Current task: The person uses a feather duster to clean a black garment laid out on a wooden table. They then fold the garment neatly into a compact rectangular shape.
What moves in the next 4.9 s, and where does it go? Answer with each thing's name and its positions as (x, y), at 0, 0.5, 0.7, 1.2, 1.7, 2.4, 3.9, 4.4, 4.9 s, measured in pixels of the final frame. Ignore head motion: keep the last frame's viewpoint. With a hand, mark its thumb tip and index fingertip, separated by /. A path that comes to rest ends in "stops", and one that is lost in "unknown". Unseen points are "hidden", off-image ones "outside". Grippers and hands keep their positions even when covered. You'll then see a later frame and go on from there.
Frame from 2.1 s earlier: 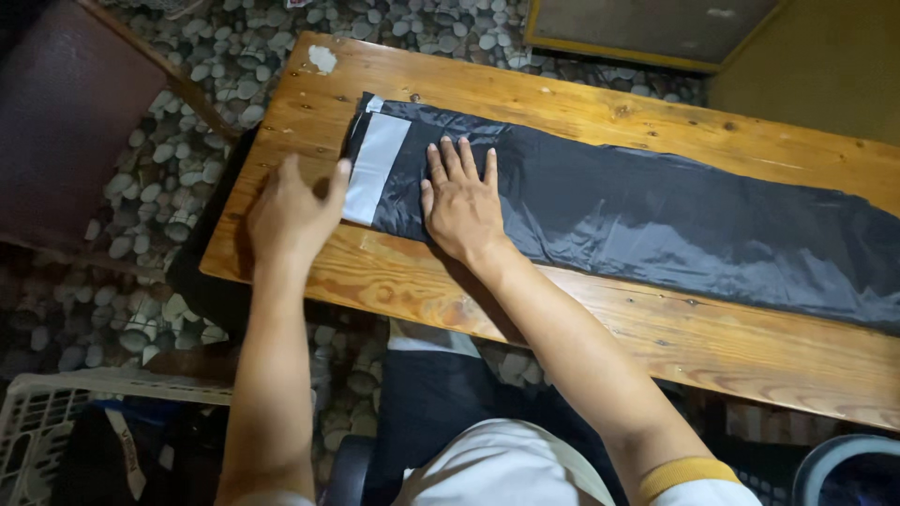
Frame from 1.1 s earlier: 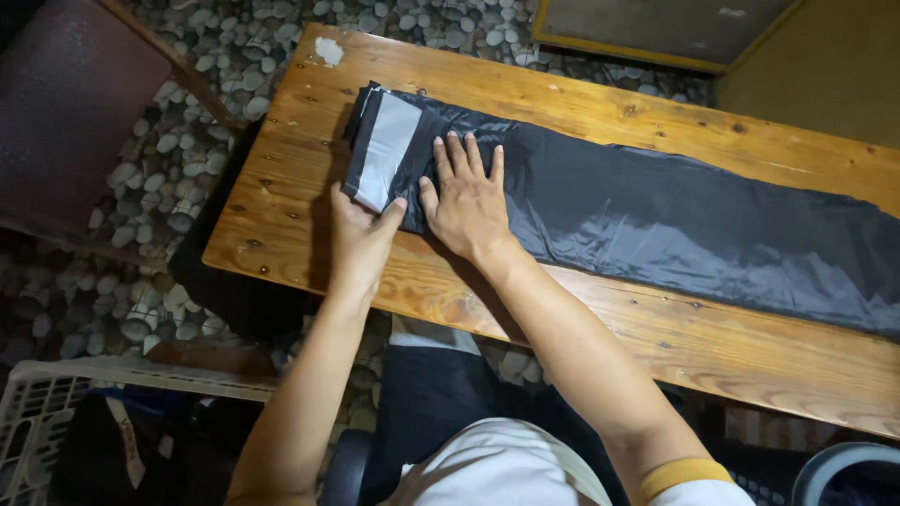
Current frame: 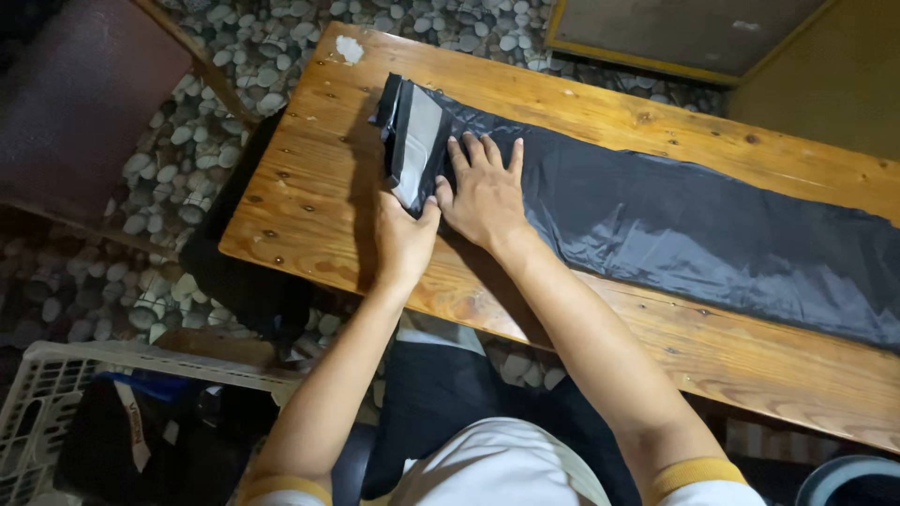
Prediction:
black garment with gray stripe: (644, 222) (660, 224) (661, 227) (670, 229) (671, 227) (674, 229) (677, 227) stops
left hand: (430, 196)/(397, 172) (433, 206)/(423, 166) (440, 207)/(433, 155) (449, 219)/(470, 177) (453, 226)/(475, 190) (469, 241)/(487, 212) (471, 203)/(431, 188) (495, 211)/(456, 178) (481, 215)/(451, 173)
right hand: (438, 182)/(451, 144) (452, 163)/(459, 145) (451, 163)/(467, 139) (469, 86)/(504, 102) (486, 118)/(504, 111) (506, 126)/(526, 92) (465, 150)/(466, 115) (478, 138)/(478, 98) (519, 122)/(521, 95)

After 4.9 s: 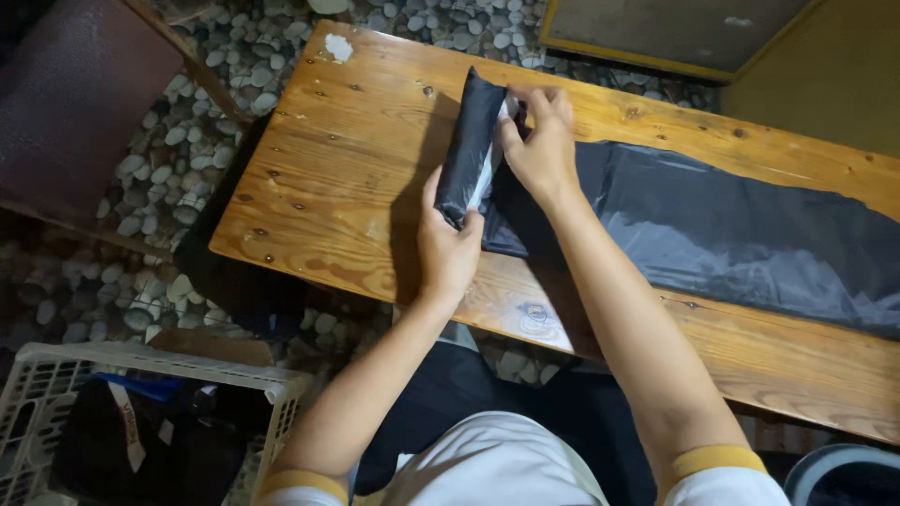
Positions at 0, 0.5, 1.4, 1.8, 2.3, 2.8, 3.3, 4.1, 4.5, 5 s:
black garment with gray stripe: (668, 222) (683, 228) (696, 228) (700, 230) (701, 230) (706, 227) (708, 223) stops
left hand: (470, 210)/(439, 169) (495, 226)/(488, 162) (489, 234)/(505, 191) (498, 244)/(512, 186) (492, 237)/(518, 195) (493, 235)/(525, 200) (491, 244)/(522, 204) (557, 199)/(563, 154) (556, 204)/(573, 159) (535, 108)/(511, 130)
right hand: (507, 116)/(508, 90) (530, 86)/(512, 108) (549, 111)/(554, 120) (565, 124)/(569, 128) (574, 141)/(606, 118) (560, 193)/(590, 153) (563, 195)/(575, 164) (589, 193)/(604, 157) (573, 196)/(591, 160) (573, 198)/(588, 163)

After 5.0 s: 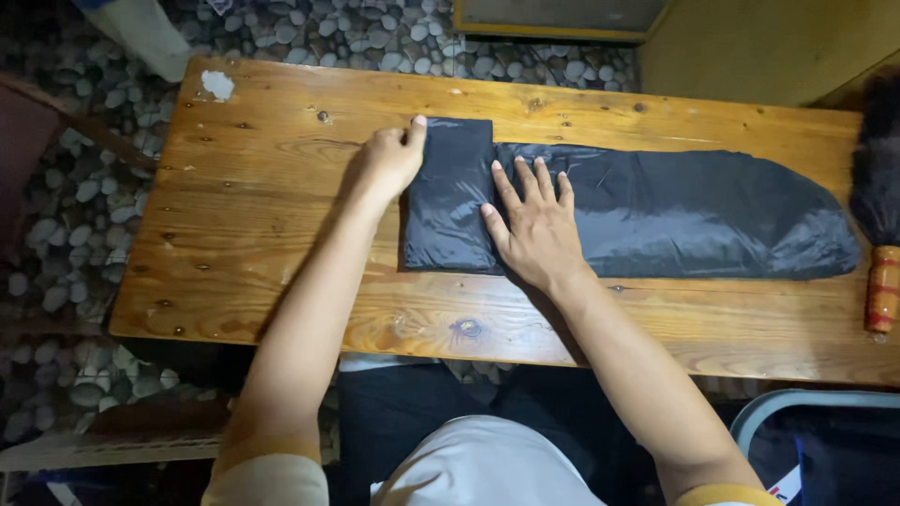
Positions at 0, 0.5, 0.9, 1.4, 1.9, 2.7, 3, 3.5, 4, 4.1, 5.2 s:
left hand: (429, 121)/(416, 143) (437, 118)/(420, 136) (464, 142)/(448, 103) (479, 166)/(469, 129) (481, 169)/(470, 133) (481, 166)/(468, 132) (480, 164)/(468, 131) (485, 168)/(470, 128) (490, 176)/(471, 132) (490, 177)/(471, 133) (439, 146)/(406, 160)
right hand: (483, 208)/(494, 167) (481, 201)/(494, 160) (482, 201)/(492, 159) (498, 200)/(502, 164) (495, 200)/(501, 162) (493, 201)/(502, 202) (482, 212)/(493, 201) (479, 221)/(491, 205) (480, 222)/(495, 195) (481, 217)/(499, 183) (474, 227)/(482, 190)

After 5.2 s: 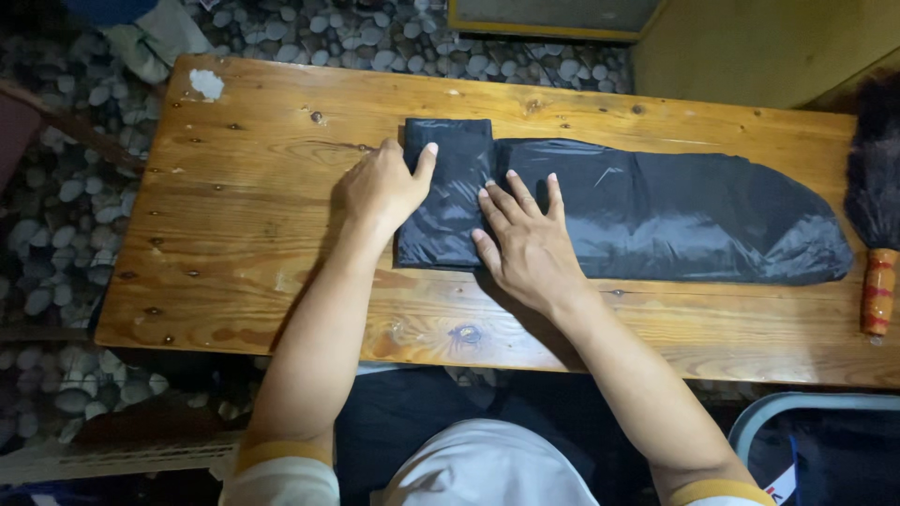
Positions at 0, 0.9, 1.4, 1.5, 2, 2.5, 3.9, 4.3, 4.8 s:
left hand: (437, 151)/(403, 164) (477, 179)/(478, 152) (479, 179)/(477, 152) (480, 179)/(476, 151) (472, 173)/(471, 150) (462, 172)/(471, 152) (424, 147)/(397, 156) (424, 144)/(398, 155) (474, 171)/(469, 158)
right hand: (473, 234)/(481, 197) (496, 213)/(497, 174) (493, 204)/(493, 173) (493, 204)/(492, 174) (468, 238)/(485, 190) (461, 251)/(472, 193) (475, 221)/(472, 199) stops

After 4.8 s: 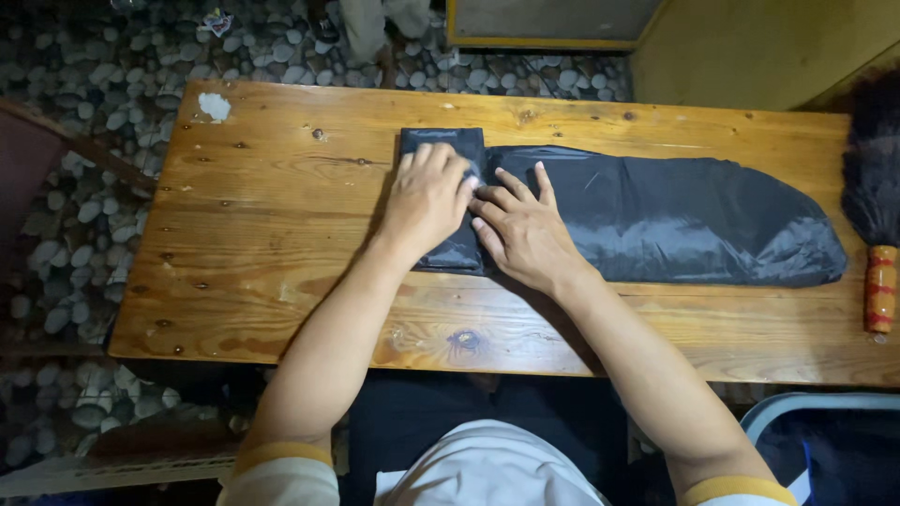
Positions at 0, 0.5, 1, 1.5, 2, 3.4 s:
left hand: (469, 181)/(464, 169) (472, 188)/(463, 176) (469, 184)/(461, 166) (455, 171)/(453, 167) (461, 194)/(458, 173) (546, 214)/(536, 164)
right hand: (476, 225)/(470, 208) (490, 220)/(485, 187) (476, 233)/(477, 186) (476, 234)/(476, 191) (487, 223)/(490, 183) (718, 200)/(729, 171)

